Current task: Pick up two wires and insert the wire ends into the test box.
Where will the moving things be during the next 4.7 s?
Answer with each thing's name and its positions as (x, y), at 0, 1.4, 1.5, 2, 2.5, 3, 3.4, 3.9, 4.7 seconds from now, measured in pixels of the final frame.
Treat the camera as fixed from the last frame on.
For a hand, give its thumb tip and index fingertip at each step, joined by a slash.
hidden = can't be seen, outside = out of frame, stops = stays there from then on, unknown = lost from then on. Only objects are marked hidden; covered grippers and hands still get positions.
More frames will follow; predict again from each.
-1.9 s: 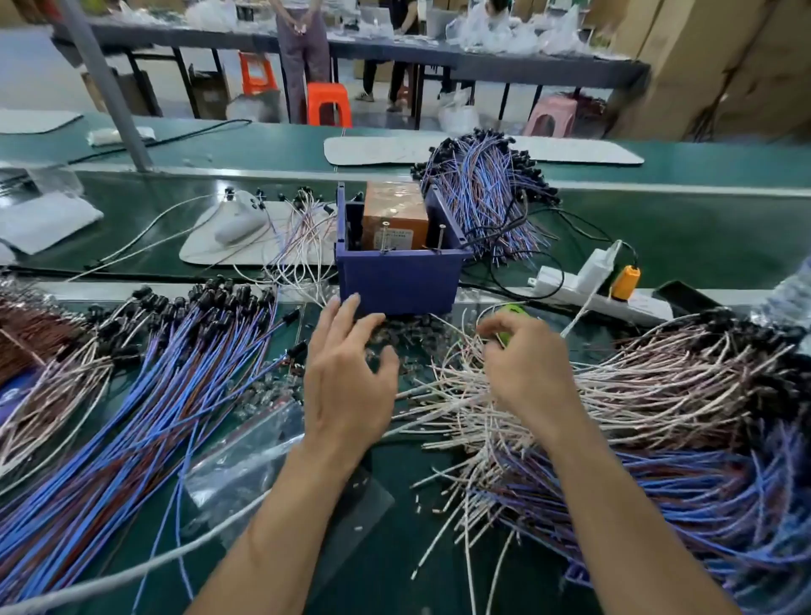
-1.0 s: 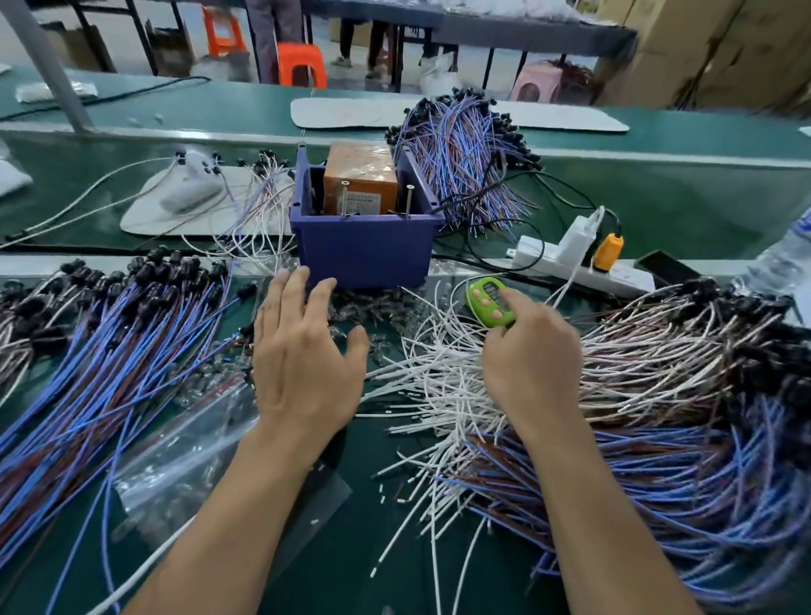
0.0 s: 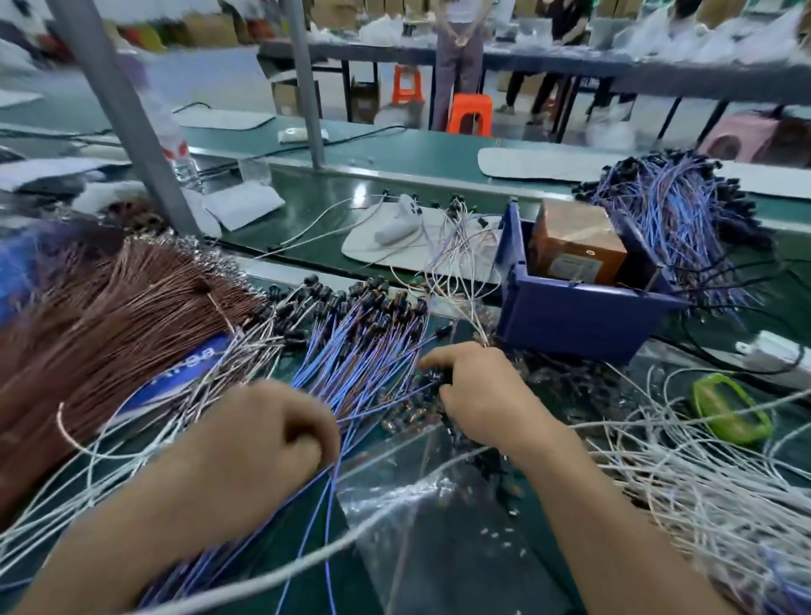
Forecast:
blue-brown wire pair with bulb socket: (348, 417) (523, 429) (572, 498) (589, 536) (584, 556) (567, 538) (565, 553) (566, 575) (558, 554)
left hand: (287, 457)/(329, 469) (490, 385)/(494, 365) (560, 422)/(568, 393) (545, 377)/(563, 375) (539, 384)/(557, 392) (528, 378)/(546, 378) (492, 331)/(500, 362) (539, 360)/(539, 345) (503, 331)/(517, 332)
right hand: (452, 384)/(411, 363) (609, 380)/(586, 396) (576, 394)/(557, 404) (550, 410)/(549, 417) (539, 418)/(551, 429) (538, 406)/(543, 418) (539, 431)/(544, 418) (526, 459)/(527, 454) (521, 432)/(524, 422)

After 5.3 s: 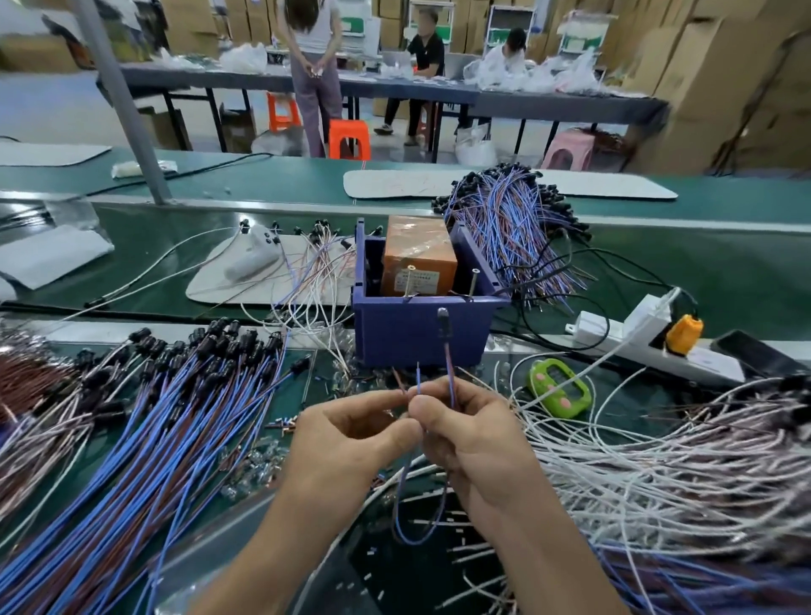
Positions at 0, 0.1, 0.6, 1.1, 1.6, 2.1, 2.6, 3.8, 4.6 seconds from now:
blue-brown wire pair with bulb socket: (416, 540) (419, 545) (411, 549) (409, 547) (401, 549) (398, 585) (399, 512) (404, 535) (487, 430)
left hand: (429, 428)/(425, 393) (432, 426)/(426, 392) (421, 434)/(408, 399) (391, 407)/(389, 390) (384, 405)/(388, 395) (384, 397)/(390, 394) (347, 379)/(362, 387) (382, 399)/(401, 385) (396, 332)/(414, 324)
right hand: (404, 407)/(415, 402) (403, 409)/(412, 405) (388, 428)/(405, 427) (420, 406)/(406, 392) (401, 420)/(408, 387) (398, 411)/(392, 427) (494, 364)/(483, 384) (379, 418)/(383, 413) (504, 332)/(521, 350)

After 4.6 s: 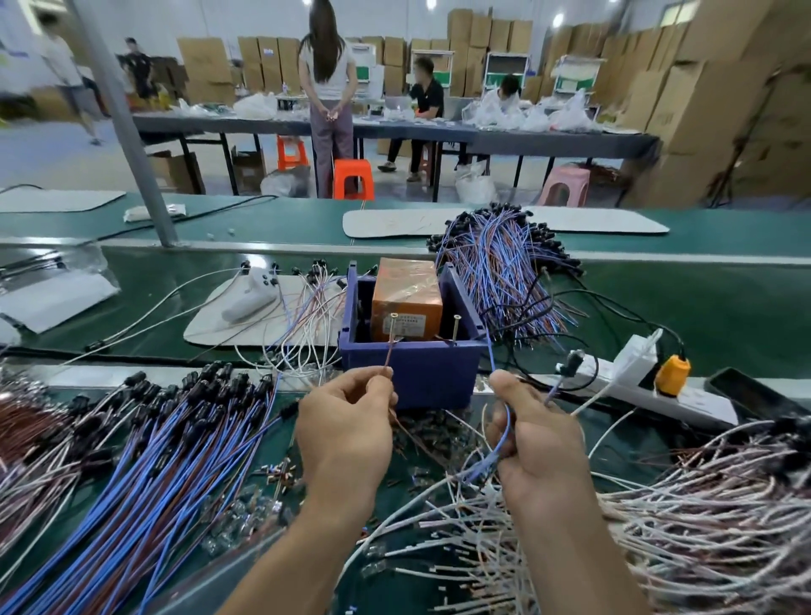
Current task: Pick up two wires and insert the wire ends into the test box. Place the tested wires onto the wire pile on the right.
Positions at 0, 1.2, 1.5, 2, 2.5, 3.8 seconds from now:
blue-brown wire pair with bulb socket: (469, 477) (464, 487) (462, 487) (462, 519) (459, 542) outside
left hand: (380, 376)/(396, 368) (394, 379)/(397, 369) (395, 380)/(399, 370) (432, 407)/(441, 407) (472, 426)/(476, 419) (644, 606)/(662, 596)
right hand: (486, 375)/(501, 395) (472, 376)/(480, 384) (467, 378)/(473, 381) (437, 404)/(445, 409) (480, 435)/(477, 451) outside

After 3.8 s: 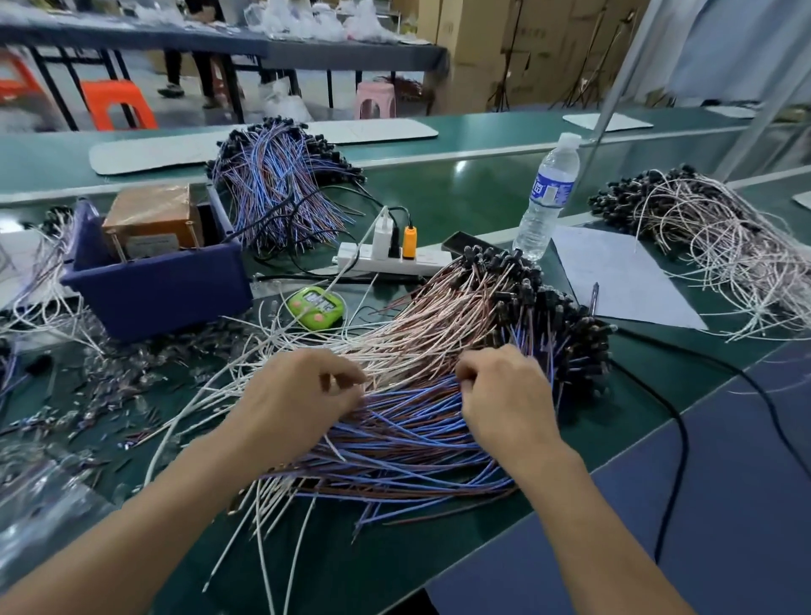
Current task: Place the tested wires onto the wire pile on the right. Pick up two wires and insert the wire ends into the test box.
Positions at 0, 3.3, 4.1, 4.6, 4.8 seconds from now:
blue-brown wire pair with bulb socket: hidden outside outside (9, 384) (100, 377)
left hand: (361, 388)/(371, 377) outside outside outside outside
right hand: (473, 372)/(458, 375) outside outside (134, 261)/(93, 265) (172, 271)/(139, 289)

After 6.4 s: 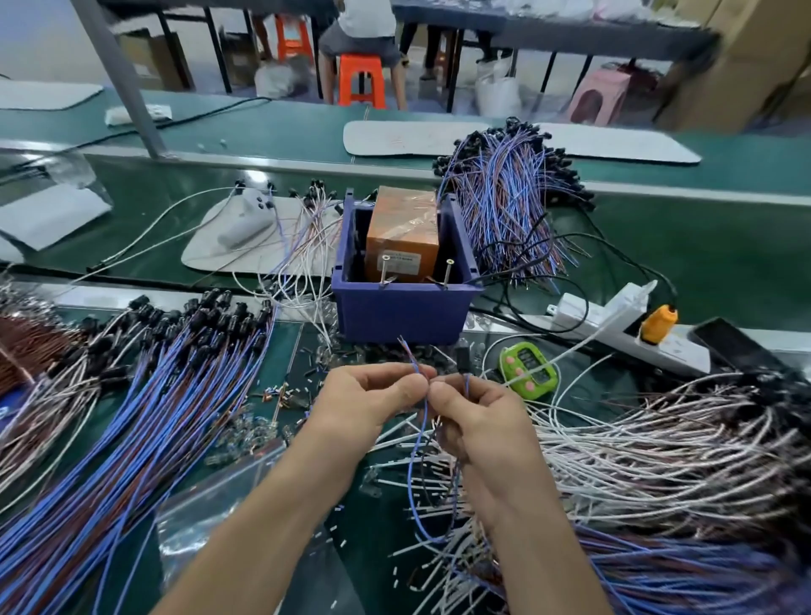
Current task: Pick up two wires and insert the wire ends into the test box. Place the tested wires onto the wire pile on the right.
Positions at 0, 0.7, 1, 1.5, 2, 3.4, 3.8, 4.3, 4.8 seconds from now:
blue-brown wire pair with bulb socket: (431, 539) (425, 444) (419, 432) (421, 431) (423, 429) (427, 455) (425, 502) (595, 596) (676, 592)
left hand: (431, 384)/(438, 372) (368, 334)/(363, 328) (367, 306)/(365, 295) (380, 310)/(381, 316) (383, 311)/(383, 305) (402, 329)/(398, 329) (448, 357)/(459, 352) (527, 447)/(524, 454) (587, 554)/(572, 556)
right hand: (424, 387)/(422, 393) (472, 339)/(483, 351) (465, 331)/(474, 340) (469, 330)/(480, 344) (469, 327)/(482, 342) (464, 341)/(474, 356) (447, 368)/(450, 387) (770, 476)/(724, 477) outside

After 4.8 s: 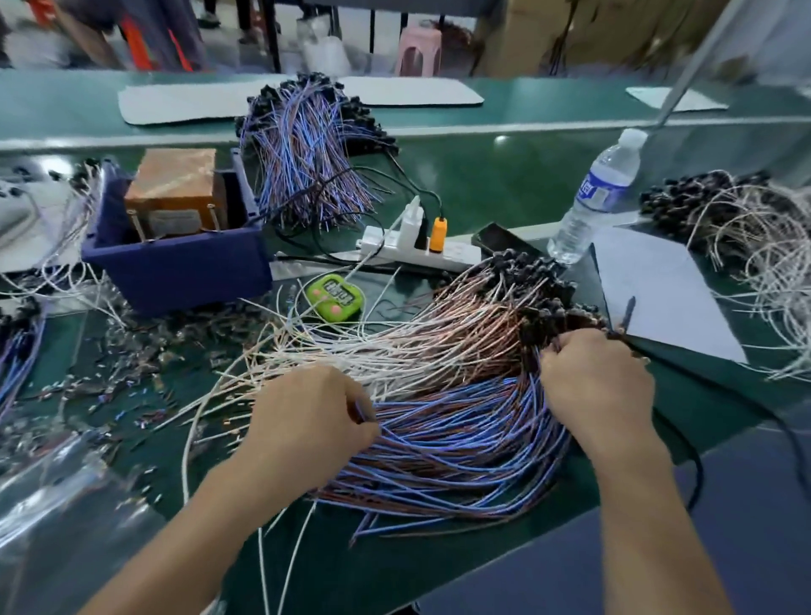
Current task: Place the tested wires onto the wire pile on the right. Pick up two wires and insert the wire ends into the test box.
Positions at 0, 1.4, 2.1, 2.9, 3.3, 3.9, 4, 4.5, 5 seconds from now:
blue-brown wire pair with bulb socket: hidden hidden outside (1, 353) (117, 395) (173, 425) (174, 425) (139, 444) (159, 464)
left hand: (381, 420)/(364, 425) outside outside outside outside (78, 373)/(73, 354) (76, 370)/(69, 347) (13, 347)/(38, 335) (52, 342)/(91, 353)
right hand: (550, 348)/(554, 360) (40, 387)/(16, 374) outside (98, 251)/(71, 258) (214, 243)/(180, 252) (141, 368)/(120, 396) (140, 368)/(118, 399) (128, 357)/(96, 392) (184, 344)/(153, 330)

